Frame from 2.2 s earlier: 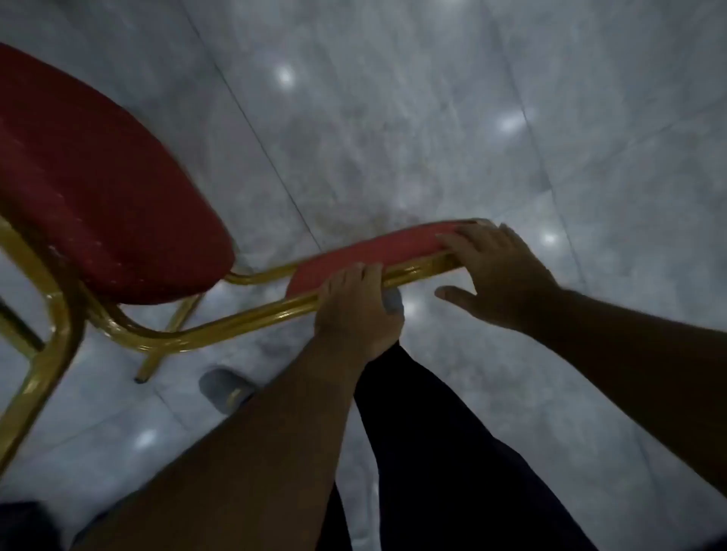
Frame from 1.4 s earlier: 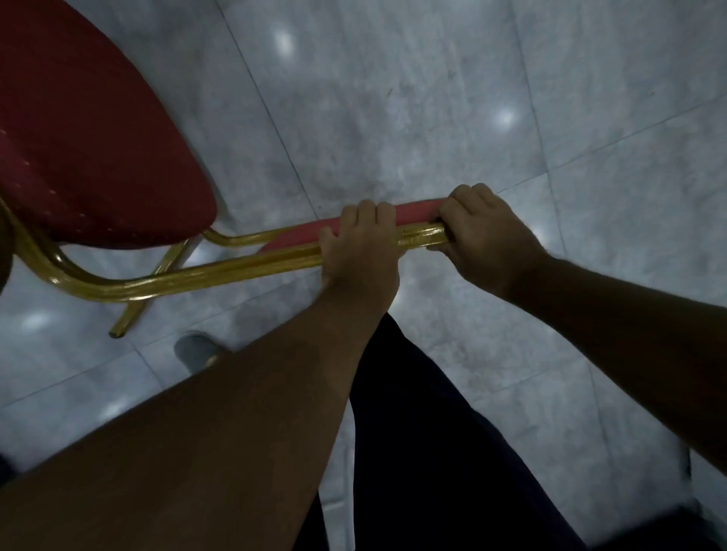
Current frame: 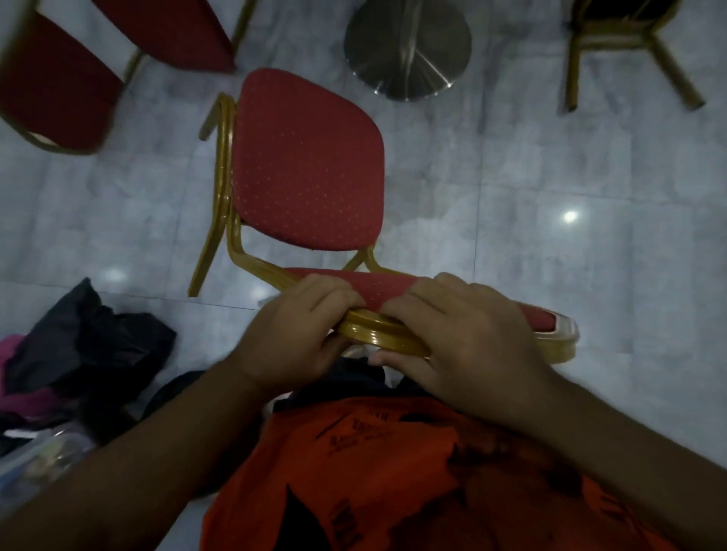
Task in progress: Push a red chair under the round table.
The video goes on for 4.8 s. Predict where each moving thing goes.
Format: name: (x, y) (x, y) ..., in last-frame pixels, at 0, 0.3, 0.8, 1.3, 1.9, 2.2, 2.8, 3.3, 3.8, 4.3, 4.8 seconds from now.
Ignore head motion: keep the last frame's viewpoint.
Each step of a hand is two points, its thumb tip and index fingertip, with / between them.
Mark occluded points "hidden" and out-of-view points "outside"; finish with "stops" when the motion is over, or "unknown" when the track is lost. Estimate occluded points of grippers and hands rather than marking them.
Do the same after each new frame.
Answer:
red chair with gold frame: (309, 199) (286, 211) (230, 235) (226, 193) (366, 113) (376, 41) outside outside outside outside (393, 113)
left hand: (353, 327)/(361, 301) (287, 328)/(283, 296) (299, 369)/(270, 326) (319, 268)/(283, 250) (399, 210)/(373, 186) (402, 122)/(380, 109) (422, 50)/(374, 54) (396, 44)/(359, 57) (392, 42)/(360, 63) (390, 39)/(363, 56) (658, 26)/(623, 40)
right hand: (372, 351)/(389, 313) (423, 367)/(414, 319) (344, 378)/(339, 332) (342, 261)/(356, 234) (416, 205)/(429, 183) (414, 122)/(452, 114) (423, 65)/(464, 65) (445, 53)/(461, 70) (442, 61)/(465, 70) (453, 33)/(467, 65) (696, 89)/(707, 97)

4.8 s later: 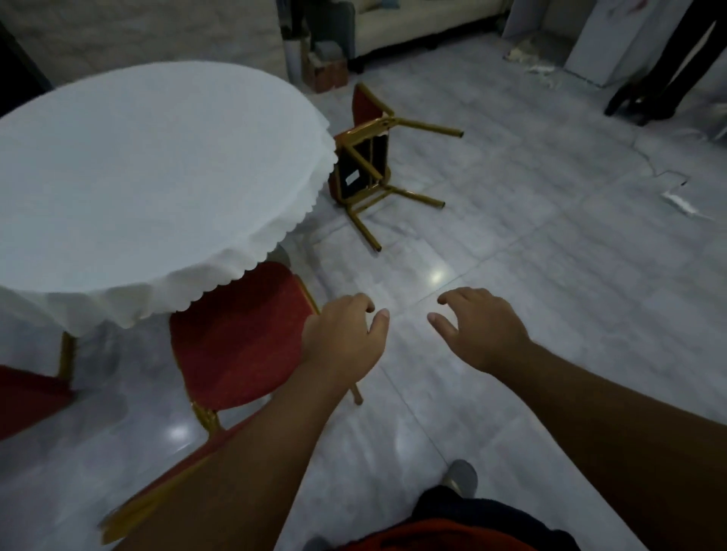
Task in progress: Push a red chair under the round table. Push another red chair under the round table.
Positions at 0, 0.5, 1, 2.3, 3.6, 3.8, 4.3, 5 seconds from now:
left hand: (383, 309)/(371, 310) (516, 203)/(491, 199) (542, 142)/(524, 145) (530, 40)/(517, 47) (398, 26)/(392, 36) (385, 32)/(379, 43) (371, 66)/(367, 76) (364, 90)/(361, 97)
right hand: (431, 313)/(440, 301) (590, 204)/(593, 196) (596, 132)/(604, 130) (554, 33)/(554, 35) (403, 8)/(394, 11) (385, 18)/(375, 26) (363, 55)/(353, 60) (364, 86)/(359, 90)

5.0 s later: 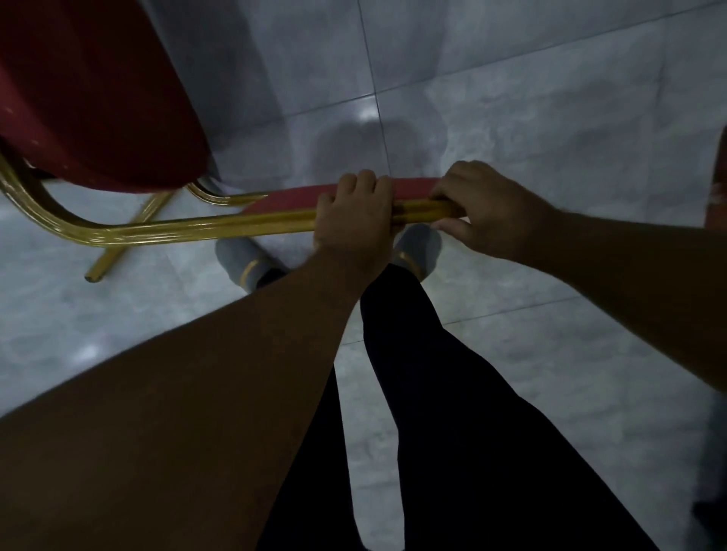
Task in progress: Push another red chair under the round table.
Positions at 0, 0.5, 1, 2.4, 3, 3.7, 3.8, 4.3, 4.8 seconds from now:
red chair with gold frame: (125, 131) (34, 104) outside outside outside outside outside outside outside
left hand: (405, 216)/(383, 191) (344, 233)/(319, 206) unknown
right hand: (436, 227)/(435, 201) (401, 234)/(398, 194) unknown

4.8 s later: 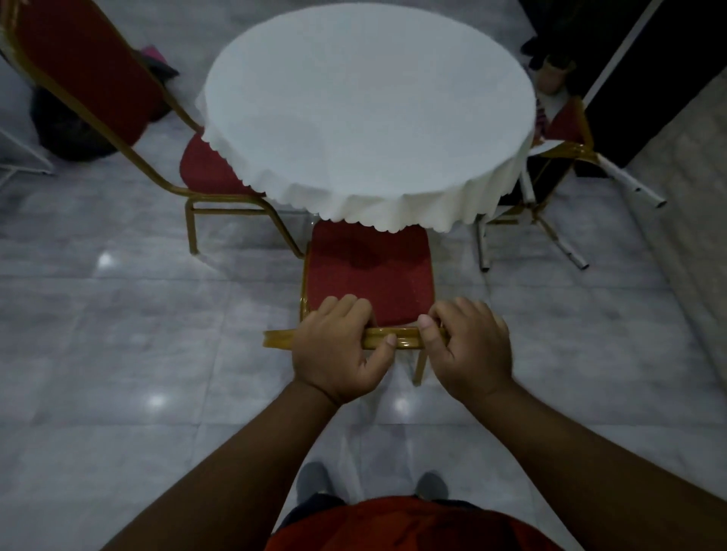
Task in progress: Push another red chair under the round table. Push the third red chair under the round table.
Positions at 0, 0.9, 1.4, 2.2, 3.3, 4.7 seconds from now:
red chair with gold frame: (369, 284) (383, 291) stops
left hand: (389, 330)/(366, 331) (558, 319)/(538, 291) outside outside outside (612, 79)/(600, 86)
right hand: (425, 315)/(437, 331) (602, 360)/(620, 352) outside outside outside (622, 64)/(610, 64)

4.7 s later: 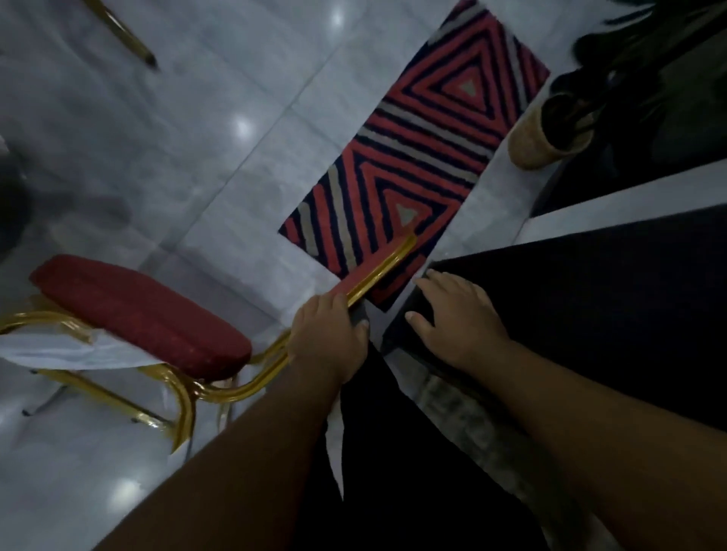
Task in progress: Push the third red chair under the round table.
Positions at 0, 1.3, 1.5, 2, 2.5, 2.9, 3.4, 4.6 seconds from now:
red chair with white-wrapped legs: (165, 329) (154, 358) (96, 373) outside outside outside outside outside
left hand: (363, 320)/(345, 307) (363, 290)/(353, 274) (318, 312)/(309, 286) outside unknown
right hand: (409, 309)/(418, 272) (383, 261)/(379, 258) (345, 278)/(330, 265) outside/(157, 516) unknown

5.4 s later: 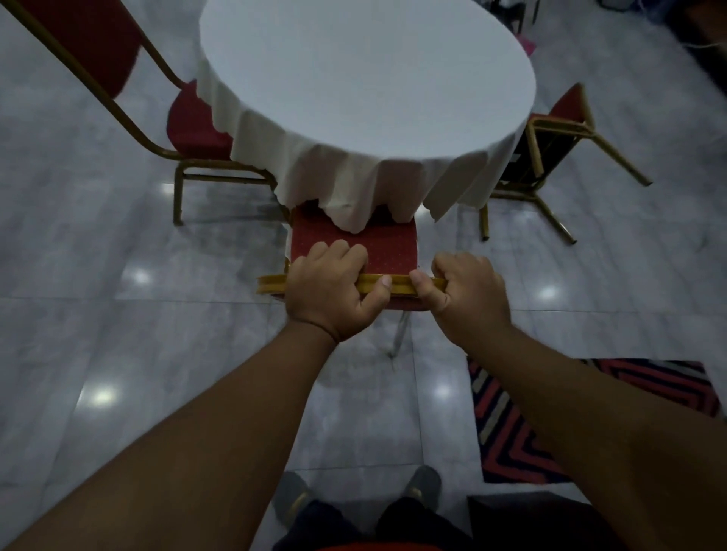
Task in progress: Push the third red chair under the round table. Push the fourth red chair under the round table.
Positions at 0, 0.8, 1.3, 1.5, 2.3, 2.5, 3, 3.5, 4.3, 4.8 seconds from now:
red chair with white-wrapped legs: (361, 250) (330, 251) (330, 251) (330, 251) hidden hidden hidden hidden hidden hidden
left hand: (382, 272)/(355, 274) (500, 280)/(471, 268) (664, 268)/(637, 252) (698, 238)/(666, 230) outside outside outside outside (677, 31)/(660, 39) (613, 61)/(601, 67)
right hand: (414, 270)/(442, 287) (529, 295)/(531, 287) (720, 286)/(718, 287) outside outside outside outside outside (691, 22)/(677, 20) (613, 52)/(600, 52)

